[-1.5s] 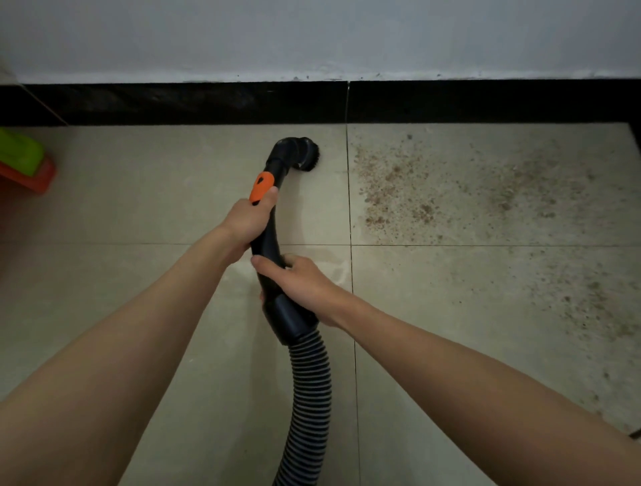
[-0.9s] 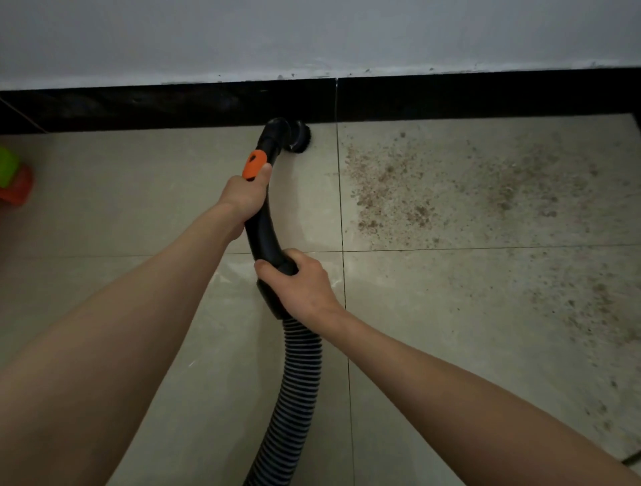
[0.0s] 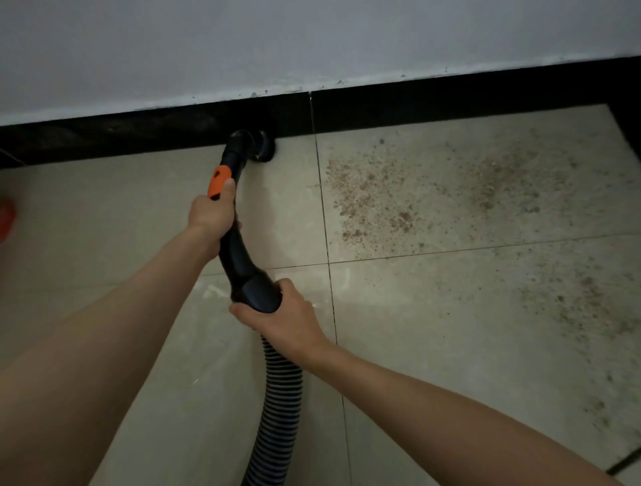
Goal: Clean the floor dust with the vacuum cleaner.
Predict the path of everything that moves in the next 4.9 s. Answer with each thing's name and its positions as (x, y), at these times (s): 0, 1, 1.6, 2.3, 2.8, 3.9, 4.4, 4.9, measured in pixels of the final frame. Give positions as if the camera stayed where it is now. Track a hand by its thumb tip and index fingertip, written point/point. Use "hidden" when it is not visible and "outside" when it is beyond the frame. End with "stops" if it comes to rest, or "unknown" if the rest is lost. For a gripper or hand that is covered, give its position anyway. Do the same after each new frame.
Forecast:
black and orange vacuum handle with brush nozzle and ribbed hose: (236, 261) (263, 274) (248, 321) (314, 442) (333, 430) (357, 318) (344, 271) (368, 258)
left hand: (230, 179)/(227, 202) (262, 200)/(264, 221) (249, 241)/(254, 258) (311, 328)/(316, 351) (323, 320)/(318, 343) (345, 249)/(326, 267) (335, 205)/(312, 216) (358, 194)/(340, 207)
right hand: (228, 304)/(258, 292) (254, 323)/(279, 324) (219, 386)/(261, 396) outside outside (359, 360)/(374, 370) (338, 291)/(351, 301) (364, 274)/(370, 281)

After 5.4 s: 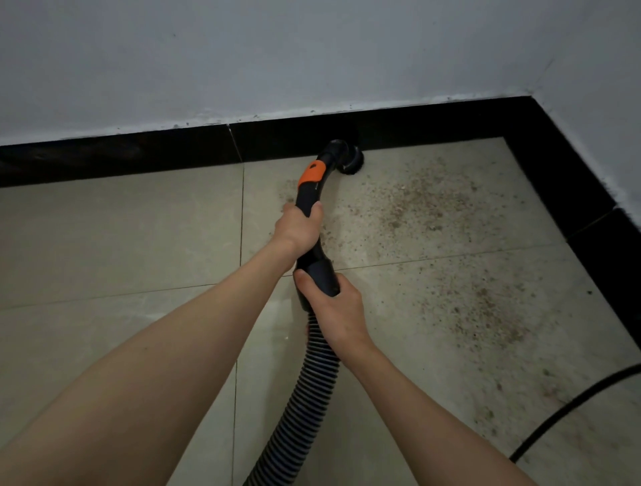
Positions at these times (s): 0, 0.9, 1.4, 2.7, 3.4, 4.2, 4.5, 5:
black and orange vacuum handle with brush nozzle and ribbed hose: (311, 259) (232, 289) (269, 287) (226, 291) (308, 292) (239, 299) (242, 332) (311, 324)
left hand: (316, 199)/(304, 210) (225, 228)/(223, 245) (267, 225)/(264, 245) (221, 229)/(228, 248) (309, 221)/(316, 247) (230, 234)/(239, 257) (231, 257)/(240, 283) (305, 249)/(312, 271)
right hand: (295, 269)/(304, 280) (209, 314)/(231, 326) (262, 302)/(273, 330) (222, 320)/(237, 347) (310, 316)/(313, 339) (241, 326)/(254, 351) (245, 360)/(259, 388) (317, 355)/(320, 384)

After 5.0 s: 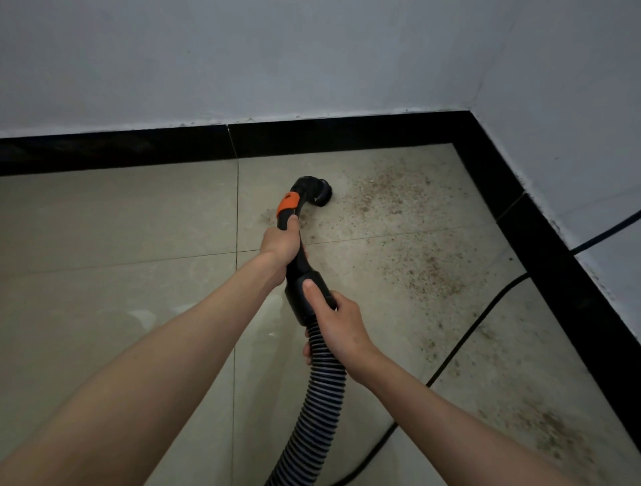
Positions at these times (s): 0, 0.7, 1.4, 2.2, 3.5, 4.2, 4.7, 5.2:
black and orange vacuum handle with brush nozzle and ribbed hose: (297, 268) (243, 260) (254, 293) (270, 281) (288, 307) (234, 334) (275, 347) (297, 333)
left hand: (292, 216)/(297, 235) (235, 212)/(244, 232) (245, 239)/(253, 259) (267, 229)/(273, 249) (298, 249)/(295, 269) (219, 272)/(216, 288) (264, 279)/(258, 293) (303, 269)/(298, 288)
right hand: (302, 279)/(304, 304) (246, 273)/(253, 297) (259, 310)/(264, 337) (272, 297)/(280, 323) (288, 328)/(293, 356) (245, 361)/(259, 389) (267, 376)/(280, 388) (287, 361)/(295, 372)

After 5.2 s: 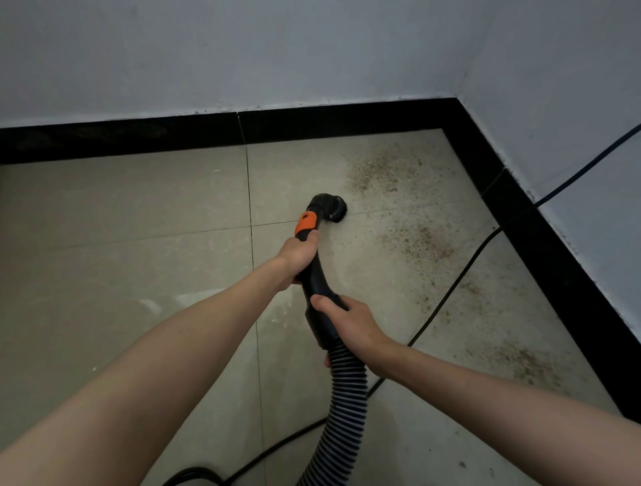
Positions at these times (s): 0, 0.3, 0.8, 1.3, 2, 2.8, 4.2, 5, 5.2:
black and orange vacuum handle with brush nozzle and ribbed hose: (314, 282) (282, 282) (286, 312) (293, 299) (314, 329) (334, 341) (332, 214) (343, 167) (354, 180)
left hand: (315, 230)/(310, 250) (279, 232)/(276, 246) (295, 253)/(282, 272) (295, 245)/(290, 264) (319, 272)/(307, 283) (348, 282)/(332, 292) (338, 184)/(334, 198) (343, 142)/(341, 159) (351, 157)/(358, 171)
right hand: (309, 296)/(315, 308) (280, 305)/(290, 313) (275, 321)/(279, 335) (282, 309)/(286, 321) (301, 338)/(303, 354) (320, 343)/(321, 362) (333, 234)/(342, 248) (355, 173)/(364, 199) (369, 187)/(367, 219)

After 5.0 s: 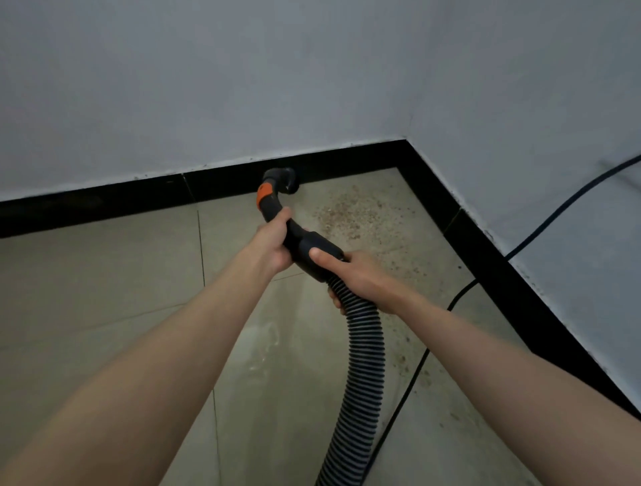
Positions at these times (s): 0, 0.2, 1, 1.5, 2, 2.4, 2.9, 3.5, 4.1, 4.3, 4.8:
black and orange vacuum handle with brush nozzle and ribbed hose: (296, 238) (309, 251) (303, 248) (307, 250) (332, 253) (348, 242) (370, 225) (386, 214) (384, 225) (388, 233) (394, 238)
left hand: (294, 208)/(296, 222) (304, 223)/(314, 237) (287, 208)/(299, 231) (288, 217)/(294, 235) (320, 216)/(320, 234) (339, 207)/(336, 226) (369, 190)/(361, 208) (388, 182)/(379, 199) (391, 194)/(381, 212) (392, 202)/(388, 221) (398, 203)/(391, 222)
right hand: (308, 251)/(321, 275) (324, 263)/(327, 295) (321, 251)/(324, 285) (313, 259)/(322, 279) (336, 261)/(341, 274) (352, 252)/(355, 267) (373, 232)/(374, 249) (386, 218)/(386, 235) (385, 230)/(384, 248) (388, 237)/(388, 256) (394, 242)/(391, 260)

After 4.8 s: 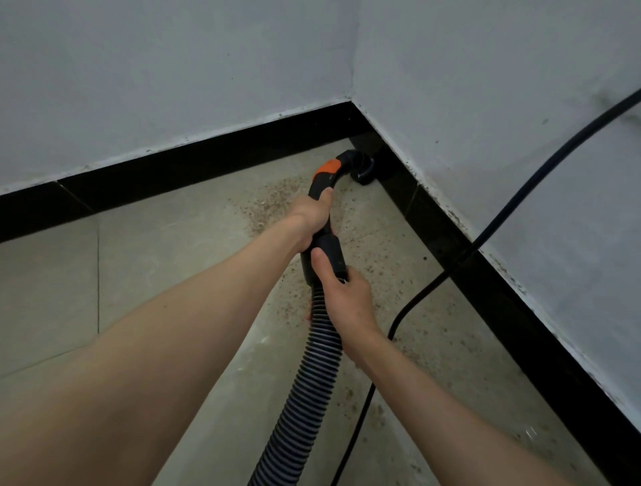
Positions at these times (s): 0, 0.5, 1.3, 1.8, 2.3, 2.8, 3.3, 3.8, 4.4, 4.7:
black and orange vacuum handle with brush nozzle and ribbed hose: (322, 238) (318, 212) (267, 234) (225, 255) (181, 283) (158, 266) (198, 286) (241, 291) (296, 256) (322, 239)
left hand: (329, 188)/(326, 213) (323, 169)/(323, 191) (268, 186)/(273, 208) (223, 207)/(232, 229) (175, 230)/(187, 249) (153, 216)/(166, 236) (189, 232)/(200, 252) (223, 235)/(233, 256) (284, 205)/(289, 226) (315, 189)/(319, 212)
right hand: (311, 249)/(313, 271) (315, 223)/(306, 252) (265, 246)/(261, 285) (217, 275)/(222, 313) (168, 305)/(182, 344) (141, 286)/(160, 326) (186, 309)/(200, 345) (230, 318)/(243, 348) (291, 273)/(297, 306) (318, 253)/(316, 286)

